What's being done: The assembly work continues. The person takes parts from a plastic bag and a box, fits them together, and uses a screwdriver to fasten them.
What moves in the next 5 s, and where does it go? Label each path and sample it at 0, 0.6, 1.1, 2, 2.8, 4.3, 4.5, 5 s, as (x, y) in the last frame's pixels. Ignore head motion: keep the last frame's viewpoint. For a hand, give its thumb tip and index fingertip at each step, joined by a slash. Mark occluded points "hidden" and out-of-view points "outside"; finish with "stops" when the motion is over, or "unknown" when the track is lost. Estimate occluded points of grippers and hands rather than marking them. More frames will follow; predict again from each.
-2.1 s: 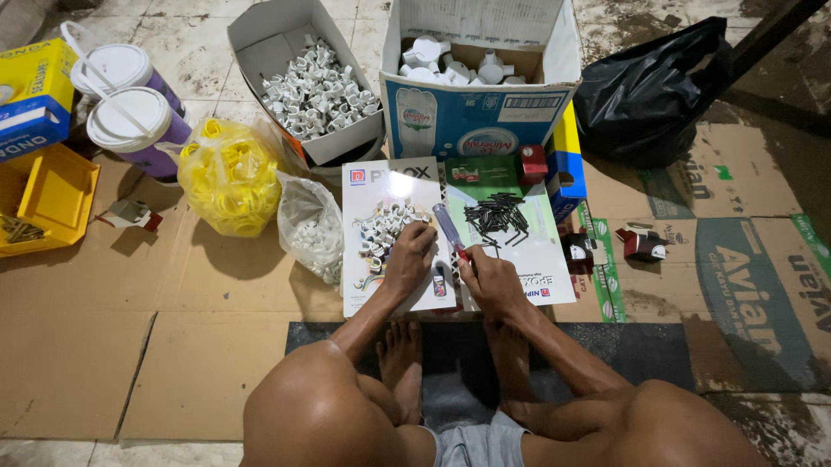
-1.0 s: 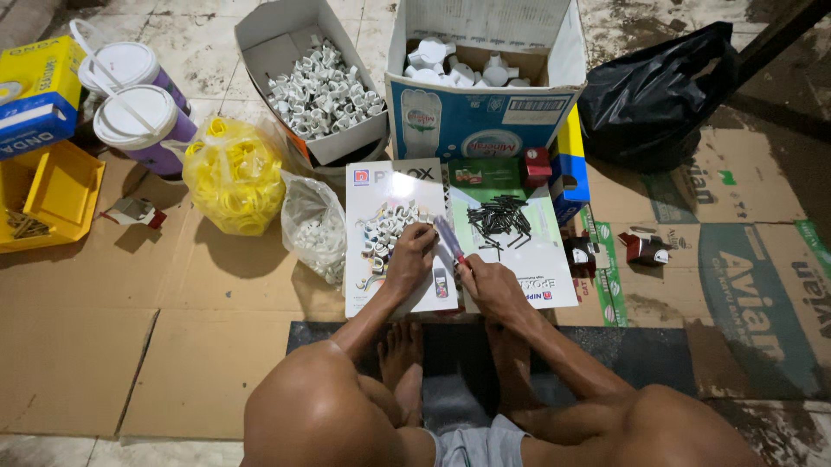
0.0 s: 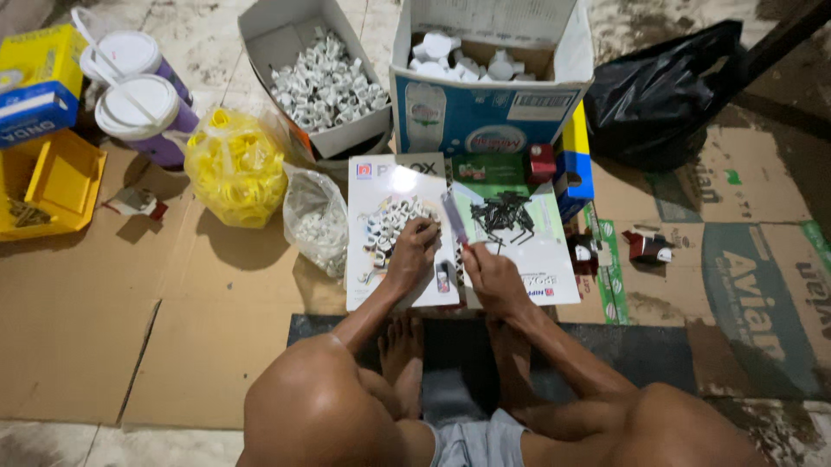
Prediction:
small white plastic cable clip: (436, 222) (436, 224) (436, 226) (386, 182) hidden hidden hidden hidden
left hand: (438, 241)/(441, 234) (439, 240)/(441, 234) (439, 242)/(440, 233) (387, 182)/(392, 183) (427, 250)/(435, 221) (437, 243)/(442, 241) (437, 247)/(445, 244) (436, 260)/(438, 244)
right hand: (461, 260)/(469, 265) (458, 260)/(467, 267) (460, 259)/(466, 270) (469, 257)/(480, 265) (499, 248)/(500, 238) (459, 249)/(458, 245) (456, 251)/(454, 246) (449, 251)/(448, 248)

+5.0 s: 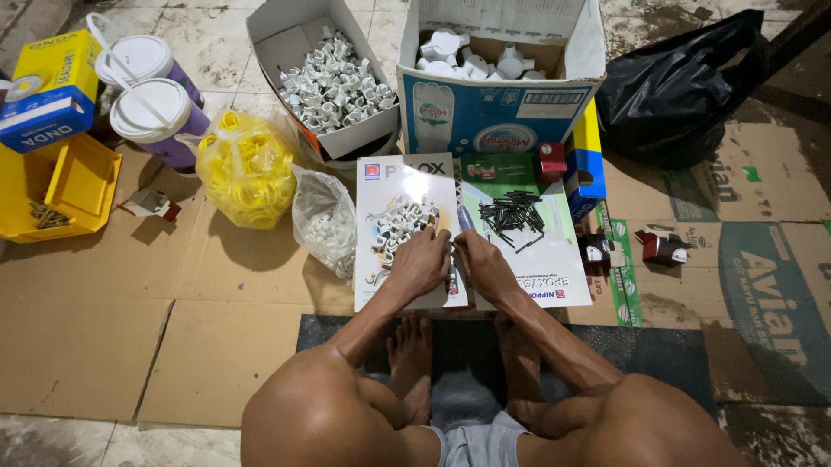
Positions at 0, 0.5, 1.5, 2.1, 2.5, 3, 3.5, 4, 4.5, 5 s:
screwdriver with blue and red handle: (466, 223) (466, 223) (475, 228) (468, 228) (477, 228) (468, 229) (462, 245) (461, 244) (476, 229) (475, 221)
small white plastic cable clip: (451, 240) (453, 237) (449, 225) (447, 225) (448, 229) (447, 226) (443, 228) (445, 230) (447, 229) (445, 221)
left hand: (444, 256)/(447, 240) (450, 251)/(458, 244) (452, 239)/(454, 227) stops
right hand: (458, 248)/(456, 244) (459, 245)/(455, 240) (481, 249)/(485, 252) (479, 251)/(481, 255) (481, 249)/(484, 259) (479, 251)/(484, 258) (472, 256)/(482, 264) (478, 259)/(482, 262) (478, 252)/(485, 259) (480, 249)/(490, 256)

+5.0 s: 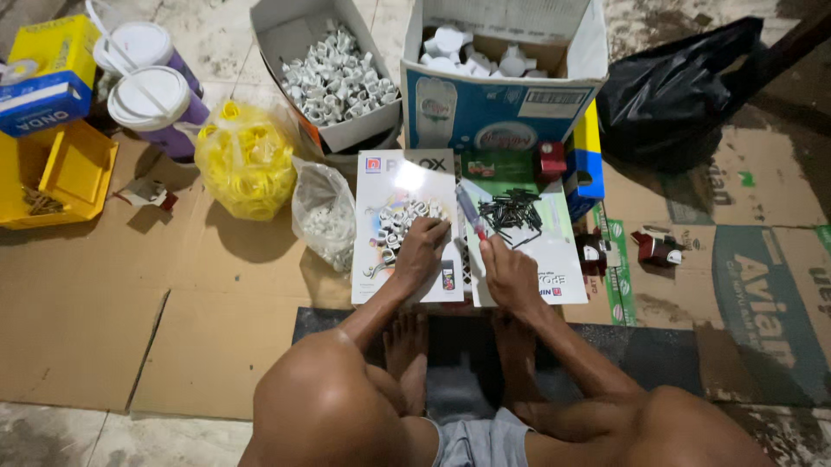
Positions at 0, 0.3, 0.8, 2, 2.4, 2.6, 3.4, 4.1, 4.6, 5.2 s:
screwdriver with blue and red handle: (476, 224) (477, 241) (478, 243) (492, 238) stops
small white plastic cable clip: (447, 224) (453, 224) (416, 210) hidden hidden hidden hidden hidden hidden hidden
left hand: (449, 242)/(452, 230) (458, 232)/(455, 218) (421, 204)/(415, 202) (452, 240)/(450, 233) (449, 248)/(456, 238) (450, 250)/(452, 238) (447, 256)/(459, 228) (460, 256)/(455, 244) (451, 251)/(450, 232) (454, 252)/(453, 235)
right hand: (481, 253)/(490, 260) (479, 259)/(490, 266) (482, 262)/(494, 267) (504, 251)/(501, 243) (508, 252)/(508, 242) (511, 248)/(508, 240) (504, 242)/(506, 239) (505, 237)/(506, 235) (478, 238)/(475, 234) (472, 236)/(471, 232)

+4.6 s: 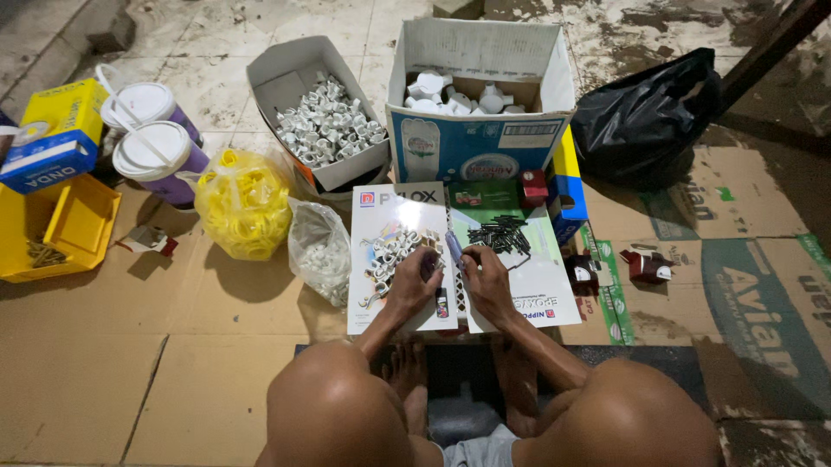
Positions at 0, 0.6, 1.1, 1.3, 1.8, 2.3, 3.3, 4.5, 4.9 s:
screwdriver with blue and red handle: (457, 256) (457, 256) (457, 256) (457, 256) (424, 268) (436, 248) (433, 272) (434, 269) (438, 256)
right hand: (465, 256)/(462, 252) (459, 254)/(458, 250) (449, 258)/(446, 252) (447, 258)/(444, 254) (455, 278)/(472, 255) (477, 272)/(480, 268) (473, 283)/(475, 287) stops

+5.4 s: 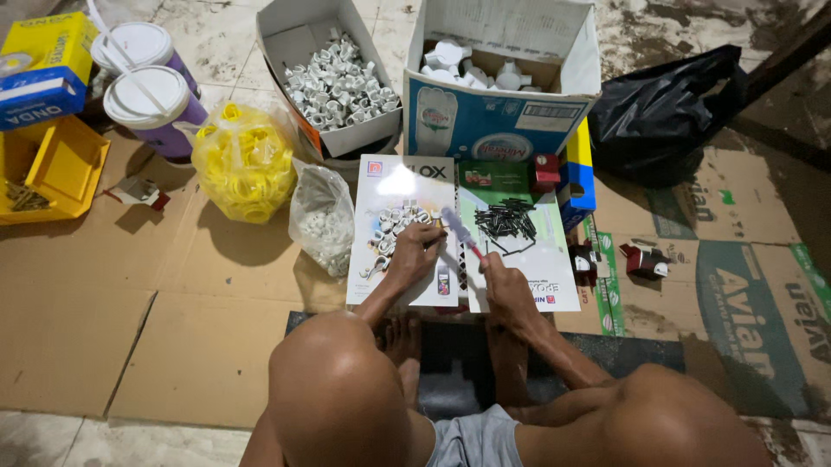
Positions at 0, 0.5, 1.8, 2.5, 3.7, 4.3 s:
screwdriver with blue and red handle: (469, 241) (463, 243) (485, 226) (477, 231) (475, 213) (475, 213)
left hand: (440, 238)/(447, 234) (439, 237)/(445, 234) (357, 105)/(334, 76) (457, 244)/(455, 239) (449, 240)/(435, 241) (444, 243)/(436, 231)
right hand: (484, 261)/(484, 268) (479, 268)/(481, 271) (483, 248)/(494, 244) (500, 243)/(510, 230) (500, 231)/(499, 229) (510, 229)/(507, 225)

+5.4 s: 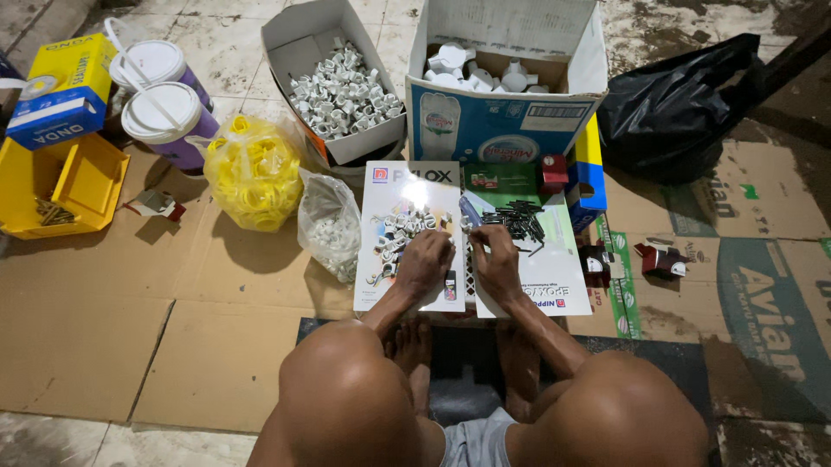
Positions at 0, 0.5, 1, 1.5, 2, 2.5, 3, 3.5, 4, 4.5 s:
screwdriver with blue and red handle: (473, 217) (473, 217) (473, 217) (477, 237) (486, 236) (466, 246) (460, 253) (458, 254) (456, 257) (465, 248)
right hand: (473, 238)/(472, 235) (461, 238)/(461, 237) (462, 245)/(462, 241) (493, 253)/(503, 253) (511, 250)/(513, 253) (489, 266)/(489, 269) stops

